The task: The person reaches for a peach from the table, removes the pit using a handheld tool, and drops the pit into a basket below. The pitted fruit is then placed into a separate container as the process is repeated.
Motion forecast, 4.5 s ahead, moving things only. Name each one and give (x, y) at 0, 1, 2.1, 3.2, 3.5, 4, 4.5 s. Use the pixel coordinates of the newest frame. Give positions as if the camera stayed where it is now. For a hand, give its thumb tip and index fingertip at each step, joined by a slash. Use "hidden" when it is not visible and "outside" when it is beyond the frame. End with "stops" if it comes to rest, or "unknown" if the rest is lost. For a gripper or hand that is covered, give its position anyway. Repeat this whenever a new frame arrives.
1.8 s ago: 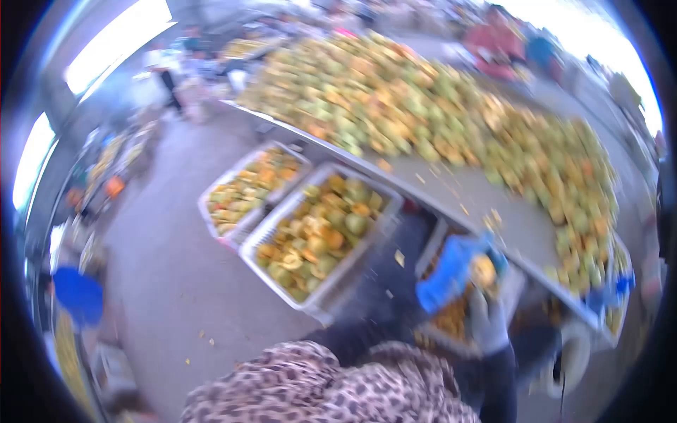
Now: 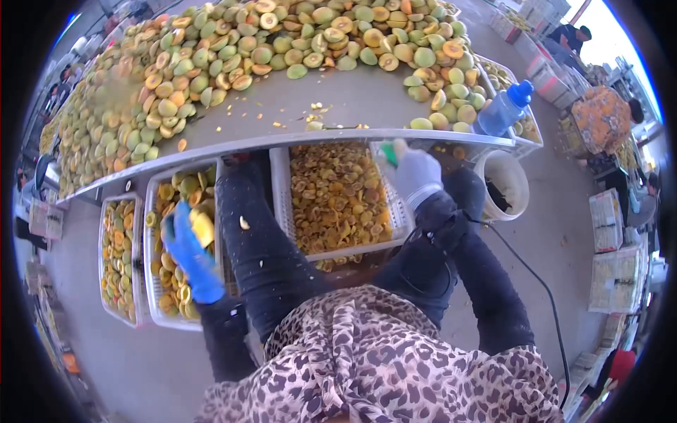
green-handled pitting tool: (388, 152) (468, 49) (450, 55) (386, 16) (388, 24) (382, 46) (369, 50)
left hand: (197, 215)/(192, 210) (276, 114)/(279, 107) (287, 116)/(286, 108) (293, 118)/(293, 108) (295, 120)/(293, 108) (298, 127)/(292, 116) (275, 117)/(274, 107)
right hand: (385, 156)/(398, 151) (460, 51)/(469, 49) (442, 52)/(448, 56) (381, 18)/(390, 14) (382, 25)/(391, 24) (375, 48)/(383, 55) (355, 62)/(359, 62)

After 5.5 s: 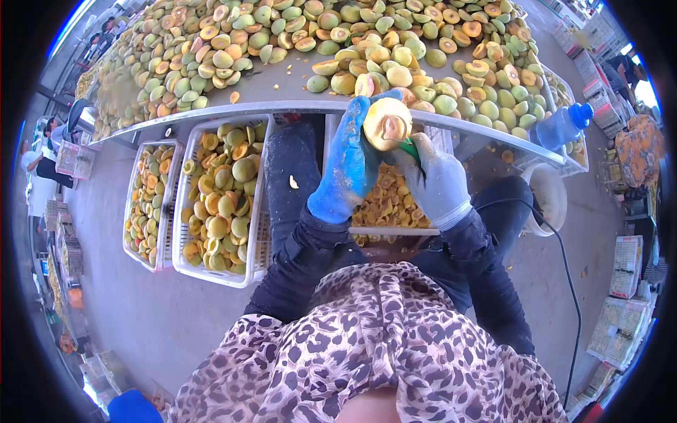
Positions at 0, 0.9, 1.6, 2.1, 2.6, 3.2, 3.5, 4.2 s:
green-handled pitting tool: (408, 148) (406, 163) (392, 190) hidden hidden (388, 200) (418, 154) (369, 172)
yellow peach half: (387, 124) (381, 158) (373, 180) (353, 118) (363, 150) (357, 135) (335, 134) (345, 197)
left hand: (385, 117)/(389, 92) (349, 135)/(381, 111) (381, 167)/(384, 141) (347, 119)/(366, 115) (352, 104)/(384, 129) (319, 101)/(369, 103) (304, 121)/(336, 105) (339, 183)/(351, 171)
right hand: (398, 153)/(411, 149) (396, 169)/(406, 173) (386, 199)/(407, 196) (373, 172)/(369, 183) (385, 171)/(385, 199) (393, 163)/(387, 219) (413, 157)/(418, 156) (366, 178)/(381, 173)

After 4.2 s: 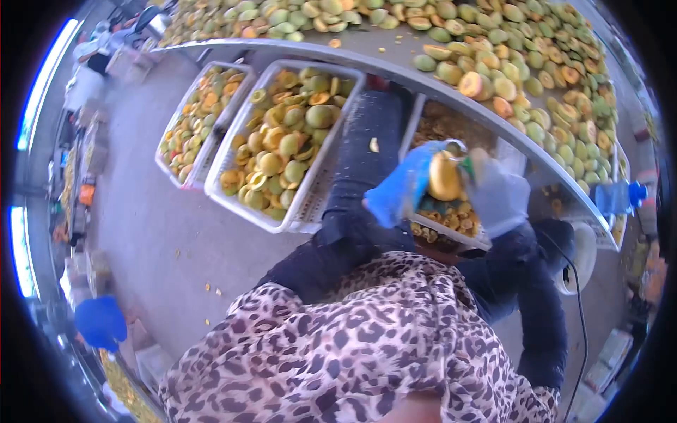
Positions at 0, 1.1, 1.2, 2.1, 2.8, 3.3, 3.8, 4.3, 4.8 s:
green-handled pitting tool: (467, 163) (486, 113) (493, 132) (476, 199) (512, 196) (483, 169) (484, 152) (494, 86) (524, 122)
small yellow peach half: hidden (453, 98) (451, 104) (467, 149) (444, 129) (452, 125) (435, 164) (374, 163) (315, 164)
bruised orange peach half: (502, 107) (502, 107) (502, 107) (502, 107) (502, 107) (502, 107) (502, 107) (482, 115) (460, 123)
left hand: (447, 159)/(456, 154) (461, 86)/(466, 76) (482, 97)/(475, 77) (460, 100)/(491, 138) (440, 100)/(465, 112) (443, 91)/(461, 99) (433, 130)/(437, 125) (422, 95)/(428, 97) (461, 96)/(482, 102)
right hand: (462, 167)/(476, 168) (473, 118)/(490, 102) (481, 135)/(492, 131) (478, 173)/(471, 208) (515, 177)/(503, 212) (477, 173)/(488, 180) (475, 155)/(487, 160) (503, 100)/(505, 96) (515, 117)/(524, 122)

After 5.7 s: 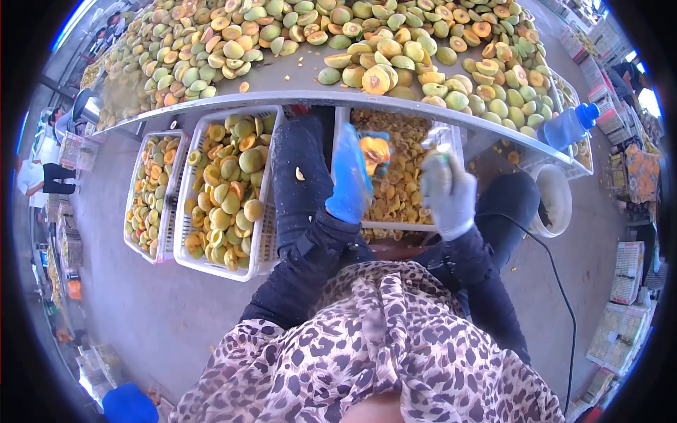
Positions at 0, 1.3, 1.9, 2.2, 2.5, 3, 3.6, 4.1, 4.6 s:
green-handled pitting tool: (441, 151) (420, 138) (412, 198) (423, 182) (428, 147) (403, 159) (418, 157) (390, 98) (402, 131)
red-blushed peach half: (376, 80) (398, 116) (397, 150) (381, 117) (374, 119) (377, 170) hidden hidden (240, 219)
green peach half: (329, 76) (329, 76) (329, 76) (329, 76) (329, 76) (329, 76) (329, 76) (344, 71) (369, 117)
left hand: (356, 129)/(381, 139) (368, 97)/(385, 88) (378, 108)/(413, 126) (359, 99)/(387, 93) (341, 107)/(369, 102) (375, 146)/(395, 159) (324, 75)/(312, 62) (333, 52)/(360, 58) (348, 84)/(378, 87)
right hand: (429, 158)/(425, 163) (411, 147)/(405, 148) (400, 167)/(402, 206) (425, 161)/(415, 202) (420, 153)/(429, 149) (400, 162)/(416, 159) (408, 161)/(420, 154) (383, 104)/(389, 105) (381, 139)/(381, 155)

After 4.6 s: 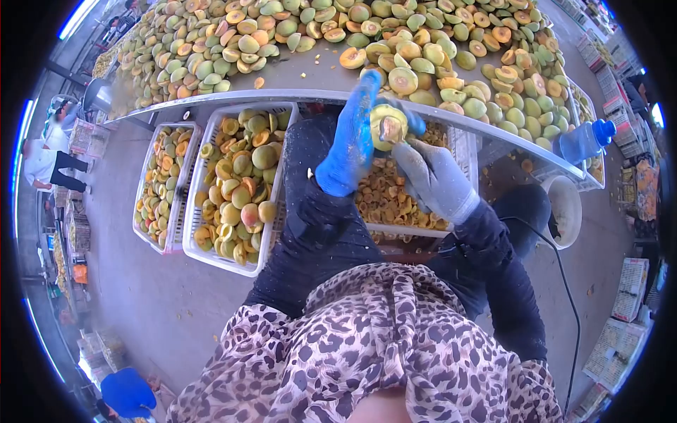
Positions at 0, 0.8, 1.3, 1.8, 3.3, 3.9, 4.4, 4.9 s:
green-handled pitting tool: (419, 140) (432, 194) (451, 157) (433, 170) (402, 172) (417, 208) (435, 150) (450, 169)
yellow-green peach half: hidden hidden hidden hidden (390, 153) (403, 164) (390, 148) hidden
green peach half: (387, 126) (394, 135) (398, 181) hidden hidden hidden hidden hidden
left hand: (367, 92)/(398, 95) (377, 109)/(404, 117) (397, 153)/(393, 160) (377, 79)/(366, 62) (340, 112)/(396, 120) (409, 122)/(424, 150) (377, 142)/(375, 122) (290, 127)/(284, 122)
right hand: (398, 150)/(397, 165) (426, 174)/(430, 199) (444, 155)/(455, 163) (424, 170)/(437, 174) (395, 177)/(391, 185) (433, 157)/(411, 188) (429, 152)/(444, 156) (443, 166)/(454, 171)

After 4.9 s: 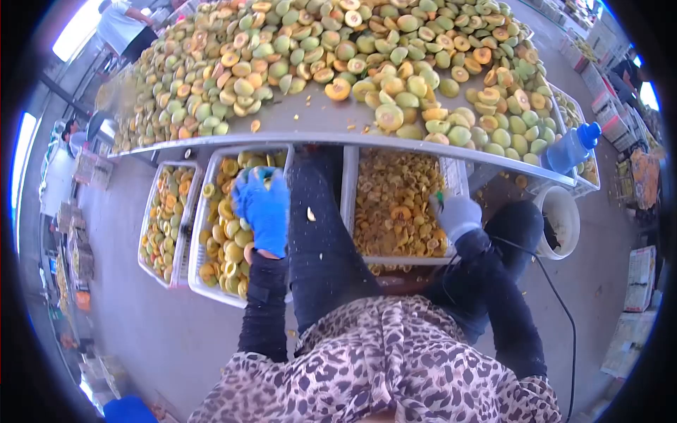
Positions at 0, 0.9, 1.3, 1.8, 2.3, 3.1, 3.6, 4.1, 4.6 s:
green-handled pitting tool: (439, 198) (431, 188) (434, 194) (416, 224) (406, 252) (416, 254) (425, 190) (442, 199) (427, 234)
large pale green peach half: (389, 117) (375, 100) (402, 169) (398, 213) (386, 218) (396, 214) (374, 197) hidden hidden
left hand: (285, 171)/(279, 166) (371, 96)/(374, 95) (376, 158)/(400, 142) (389, 178)/(399, 172) (363, 179)/(402, 179) (405, 203)/(411, 173) (349, 170)/(363, 172) (292, 195)/(287, 188) (367, 96)/(353, 79)
right hand: (432, 196)/(443, 199) (425, 195)/(424, 195) (423, 201)/(433, 201) (406, 226)/(418, 223) (402, 235)/(405, 263) (410, 228)/(413, 271) (420, 195)/(431, 187) (435, 202)/(450, 212) (421, 238)/(431, 239)

